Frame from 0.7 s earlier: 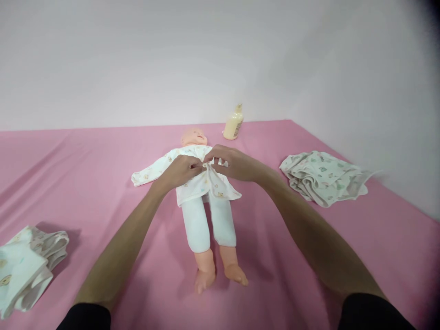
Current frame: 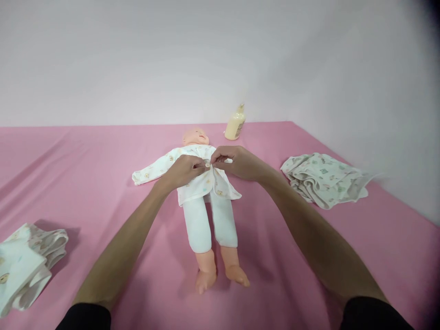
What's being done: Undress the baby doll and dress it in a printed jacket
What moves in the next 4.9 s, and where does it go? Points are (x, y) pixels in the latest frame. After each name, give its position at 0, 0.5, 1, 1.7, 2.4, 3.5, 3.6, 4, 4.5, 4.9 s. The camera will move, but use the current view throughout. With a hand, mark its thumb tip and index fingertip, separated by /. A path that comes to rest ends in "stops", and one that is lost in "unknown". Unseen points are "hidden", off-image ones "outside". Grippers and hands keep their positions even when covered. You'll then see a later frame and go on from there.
left hand: (206, 168)/(194, 174) (205, 168)/(194, 174) (208, 164)/(195, 172) (208, 162)/(203, 173) (201, 165)/(202, 167) (205, 160)/(204, 161) (205, 160)/(206, 157) (208, 166)/(207, 165) (209, 166)/(209, 163) (203, 165)/(204, 163)
right hand: (215, 164)/(212, 166) (213, 164)/(211, 165) (213, 160)/(212, 159) (213, 159)/(211, 157) (210, 160)/(207, 159) (211, 163)/(210, 161) (212, 163)/(210, 162) (211, 167)/(208, 166) (211, 166)/(208, 166) (210, 167)/(202, 163)

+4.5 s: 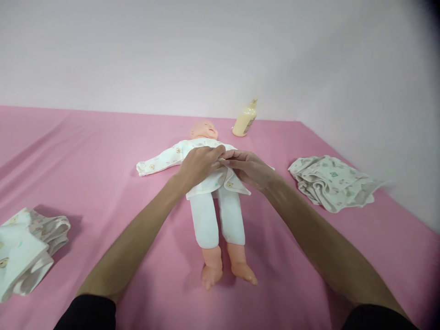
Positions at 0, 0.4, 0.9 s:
left hand: (220, 160)/(220, 157) (213, 159)/(214, 157) (217, 157)/(209, 162)

